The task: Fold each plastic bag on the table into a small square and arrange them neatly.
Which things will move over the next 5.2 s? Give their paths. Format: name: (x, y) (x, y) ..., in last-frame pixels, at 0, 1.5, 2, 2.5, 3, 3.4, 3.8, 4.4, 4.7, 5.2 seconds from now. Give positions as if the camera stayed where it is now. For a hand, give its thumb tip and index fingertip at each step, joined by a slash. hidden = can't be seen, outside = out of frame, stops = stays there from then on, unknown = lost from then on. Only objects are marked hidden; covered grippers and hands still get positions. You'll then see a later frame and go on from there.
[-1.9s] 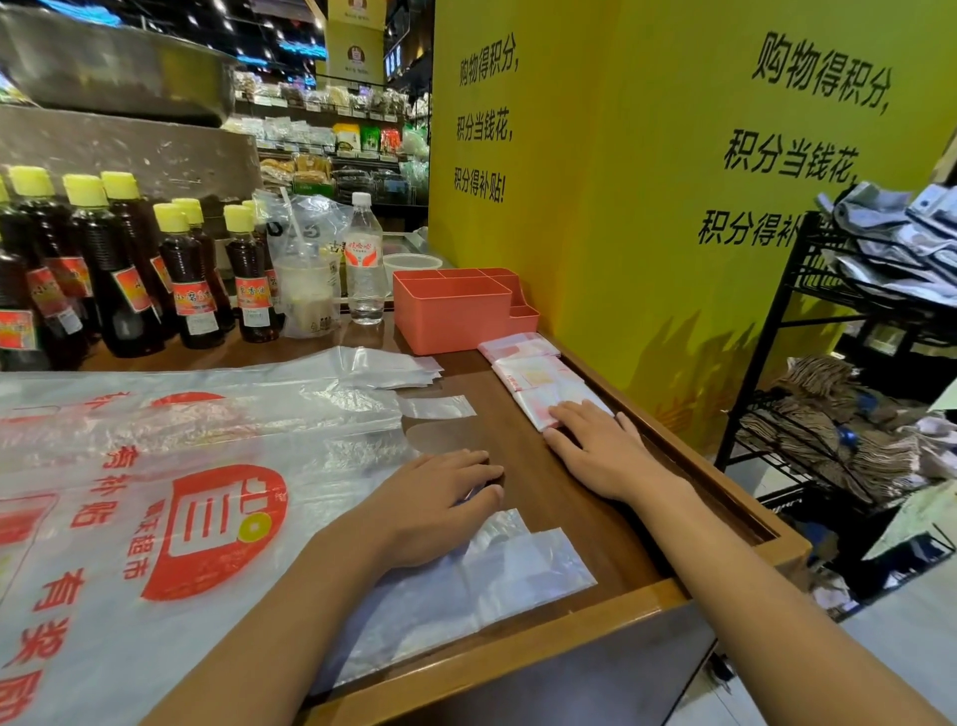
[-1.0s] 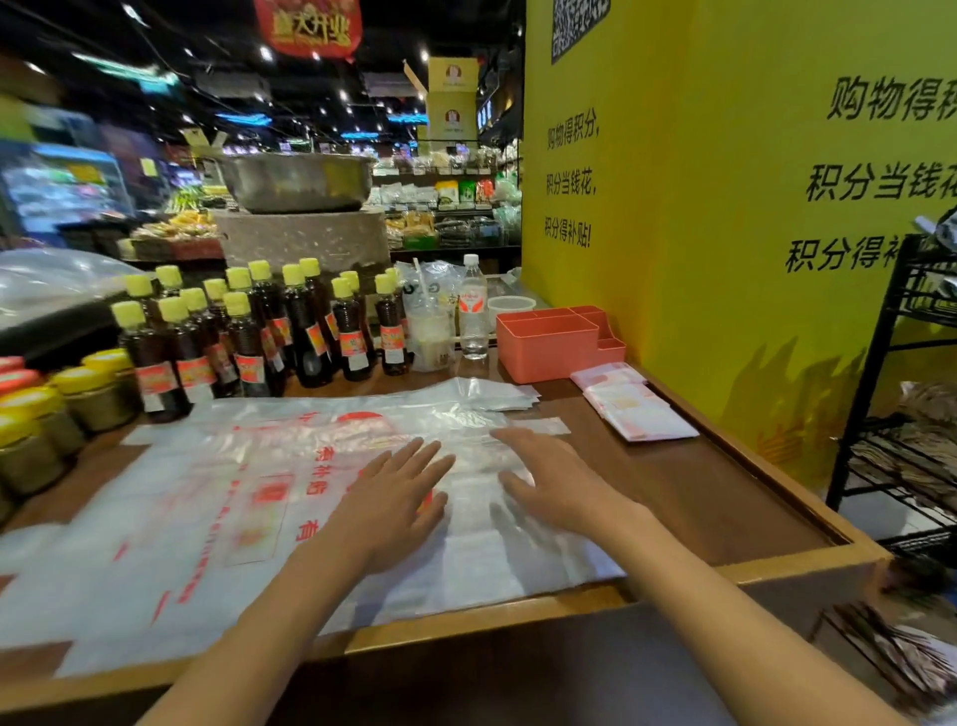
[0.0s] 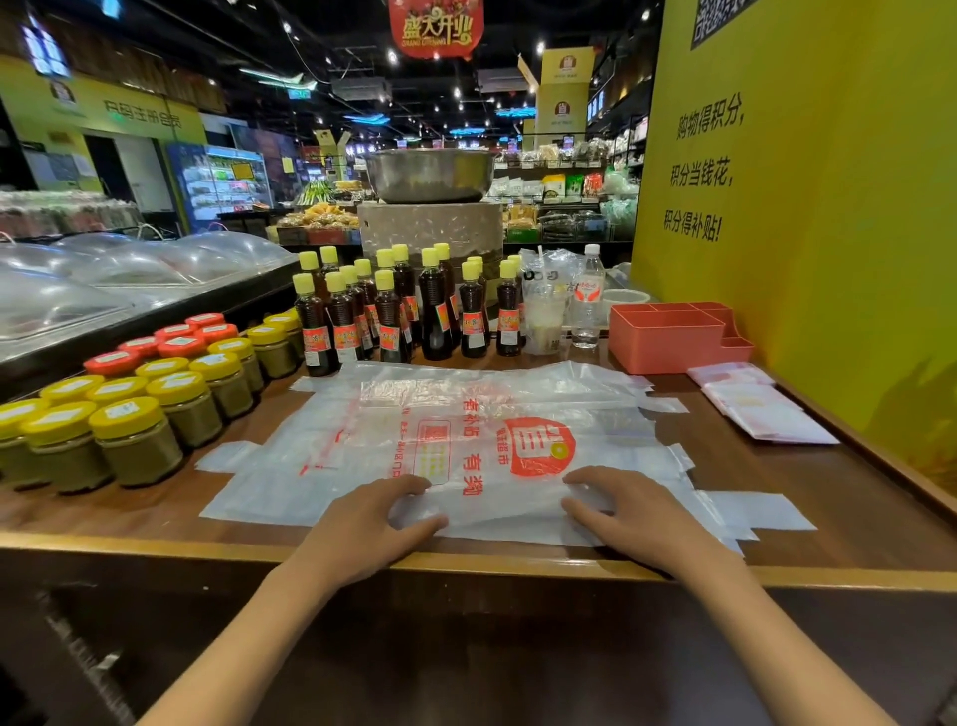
white plastic bag with red print: (476, 457) (488, 478) (473, 466) (481, 475) (478, 480) (480, 481) (484, 485) (478, 466) (477, 468) (497, 480)
left hand: (451, 520)/(435, 483) (379, 470)/(380, 489) (369, 482)/(357, 434) (483, 497)/(483, 455) (451, 505)/(426, 456) (457, 518)/(440, 473) (429, 493)/(431, 477) (403, 482)/(419, 445) (442, 497)/(446, 442) (479, 496)/(485, 457)
right hand: (567, 498)/(564, 476) (645, 482)/(642, 483) (562, 467)/(539, 438) (501, 496)/(493, 466) (582, 495)/(589, 457) (593, 515)/(577, 453) (606, 485)/(588, 459) (588, 453)/(585, 437) (523, 499)/(517, 447) (523, 498)/(516, 460)

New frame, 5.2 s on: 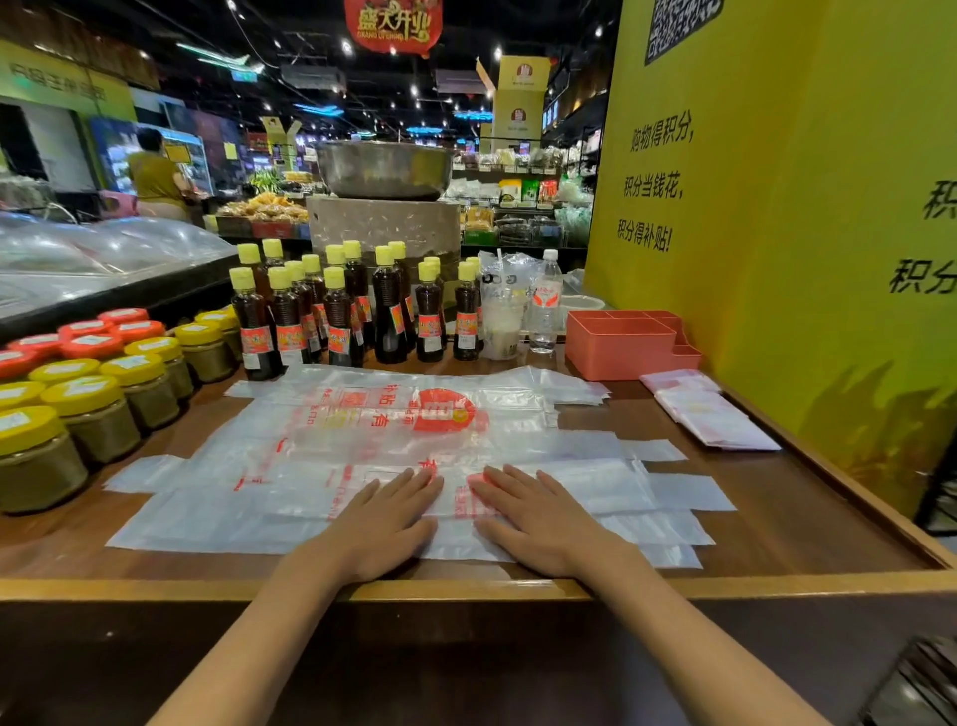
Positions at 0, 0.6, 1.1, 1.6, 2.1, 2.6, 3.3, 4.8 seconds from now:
white plastic bag with red print: (453, 491) (441, 492) (449, 490) (451, 495) (455, 473) (436, 462) (432, 479) (465, 464)
left hand: (434, 512)/(441, 469) (401, 520)/(375, 469) (409, 519)/(383, 474) (375, 498)/(374, 472) (352, 480)/(345, 474) (348, 459)/(336, 416) (389, 501)/(393, 462) (410, 467)/(389, 426)
right hand: (481, 513)/(474, 472) (543, 511)/(554, 459) (541, 516)/(550, 460) (539, 521)/(547, 461) (573, 485)/(571, 457) (564, 439)/(559, 411) (426, 501)/(426, 464) (544, 464)/(543, 454)

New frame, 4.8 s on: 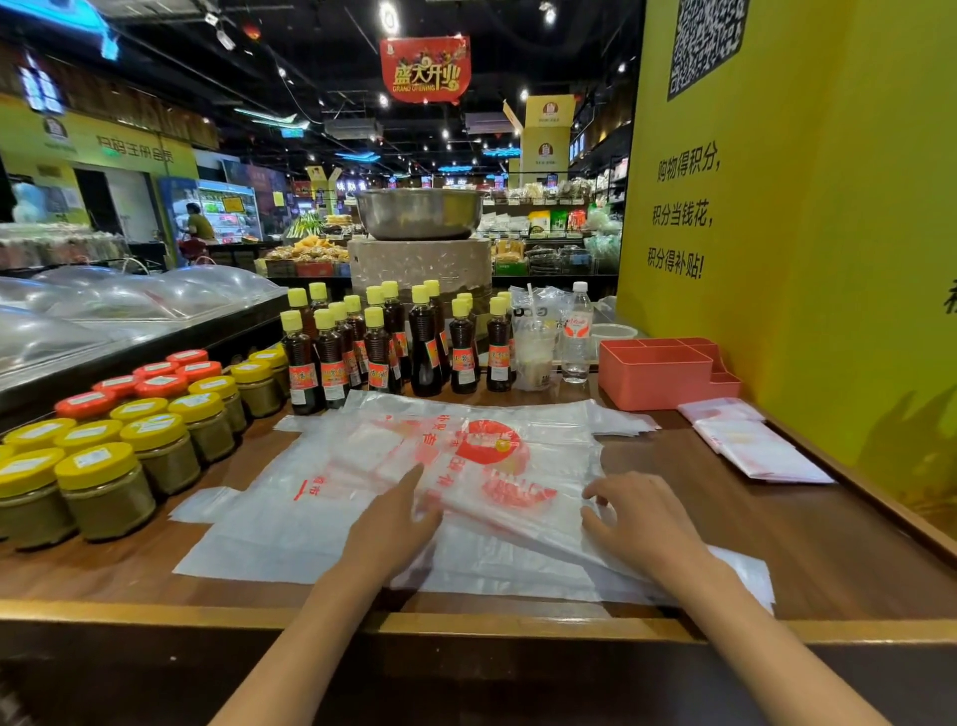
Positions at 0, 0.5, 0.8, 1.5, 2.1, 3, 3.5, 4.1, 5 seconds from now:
white plastic bag with red print: (501, 497) (497, 507) (495, 494) (518, 484) (512, 493) (509, 456) (533, 466) (515, 464) (514, 468)
left hand: (448, 500)/(427, 459) (459, 475)/(442, 461) (446, 459)/(444, 433) (484, 485)/(500, 447) (483, 499)/(506, 472) (499, 491)/(497, 488) (511, 512)/(515, 504) (509, 503)/(518, 467) (522, 533)/(520, 468)
right hand: (580, 497)/(578, 487) (538, 522)/(549, 530) (520, 484)/(519, 472) (520, 468)/(534, 447) (534, 505)/(516, 487) (518, 500)/(522, 496) (528, 487)/(516, 457) (520, 491)/(517, 450) (557, 489)/(529, 461)

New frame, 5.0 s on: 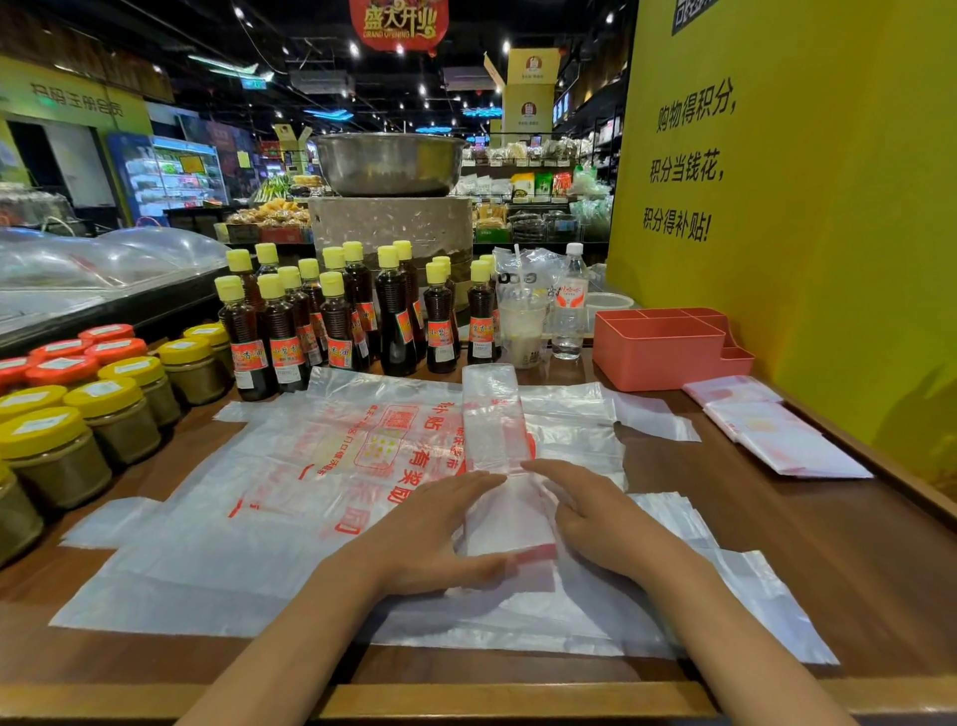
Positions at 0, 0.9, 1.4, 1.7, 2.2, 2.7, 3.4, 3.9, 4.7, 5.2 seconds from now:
white plastic bag with red print: (501, 472) (501, 456) (495, 478) (497, 485) (494, 484) (493, 489) (495, 487) (492, 468) (487, 507) (491, 509)
left hand: (513, 558)/(509, 471) (473, 470)/(481, 486) (471, 485)/(461, 445) (473, 493)/(477, 467) (488, 510)/(487, 463) (481, 514)/(492, 472) (491, 493)/(493, 482) (475, 482)/(470, 450) (483, 504)/(478, 470) (485, 508)/(486, 472)
right hand: (554, 496)/(519, 460) (523, 475)/(516, 458) (519, 488)/(522, 456) (519, 490)/(514, 466) (499, 509)/(500, 465) (495, 519)/(497, 473) (531, 496)/(499, 484) (511, 483)/(501, 457) (503, 503)/(497, 464) (503, 504)/(496, 471)

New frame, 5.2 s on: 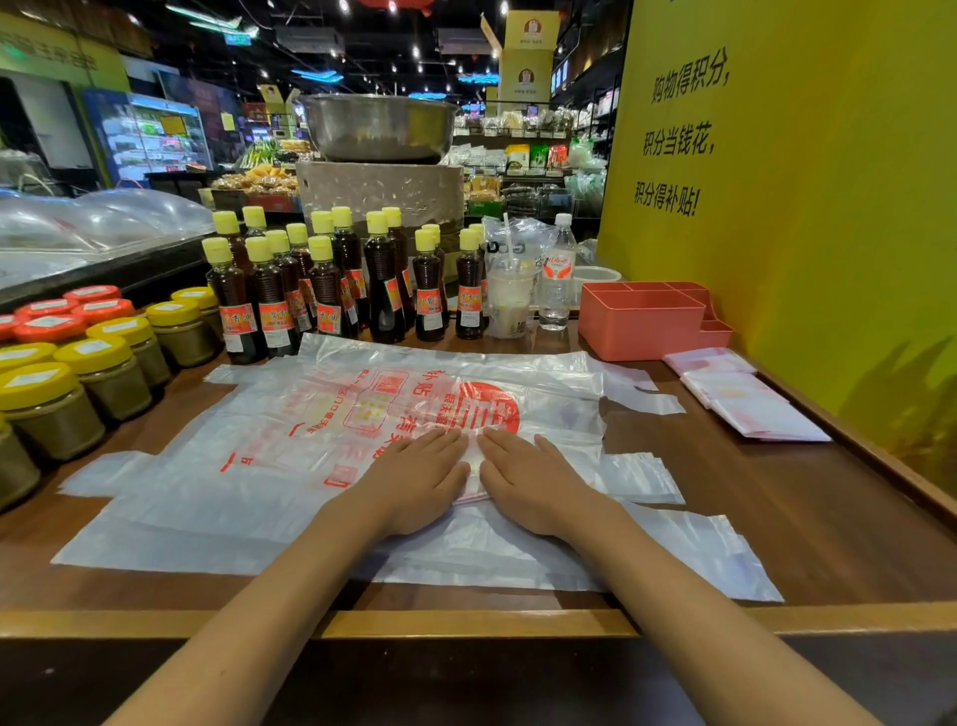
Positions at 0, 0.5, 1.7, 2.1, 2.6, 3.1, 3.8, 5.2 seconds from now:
white plastic bag with red print: (473, 464) (479, 448) (803, 489) (835, 475) (836, 471) (825, 472) stops
white plastic bag with red print: (407, 425) (407, 425) (407, 425) (407, 425) (407, 425) (407, 425) (414, 450) (422, 461)
left hand: (467, 464)/(470, 432) (456, 459)/(441, 461) (749, 528)/(746, 495) (756, 535)/(744, 495) (731, 514)/(740, 479) (444, 506)/(429, 437) (388, 519)/(396, 459) (418, 510)/(420, 463)
right hand: (485, 460)/(479, 431) (503, 439)/(510, 430) (811, 501)/(792, 477) (787, 503)/(789, 481) (787, 497)/(791, 452) (490, 521)/(494, 462) (533, 489)/(527, 468) (454, 525)/(445, 479)

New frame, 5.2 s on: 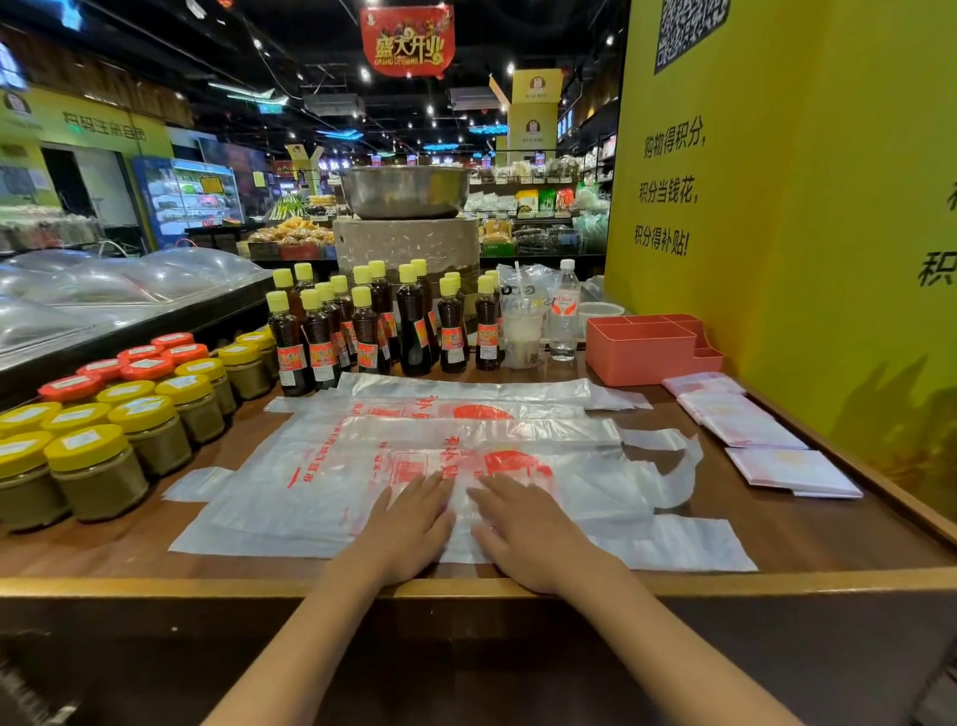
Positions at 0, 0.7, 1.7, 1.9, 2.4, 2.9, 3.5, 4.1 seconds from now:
white plastic bag with red print: (452, 472) (448, 480) (460, 507) (459, 495) (455, 486) (473, 490) (465, 499) (467, 500)
left hand: (452, 507)/(451, 471) (414, 517)/(378, 473) (375, 497)/(377, 486) (364, 488)/(367, 495) (374, 491)/(380, 437) (469, 507)/(472, 469) (449, 521)/(428, 468) (458, 524)/(431, 463)
right hand: (481, 517)/(473, 482) (577, 515)/(591, 475) (601, 495)/(592, 488) (613, 490)/(606, 483) (568, 453)/(562, 424) (474, 516)/(481, 469) (577, 499)/(606, 467) (561, 511)/(570, 452)

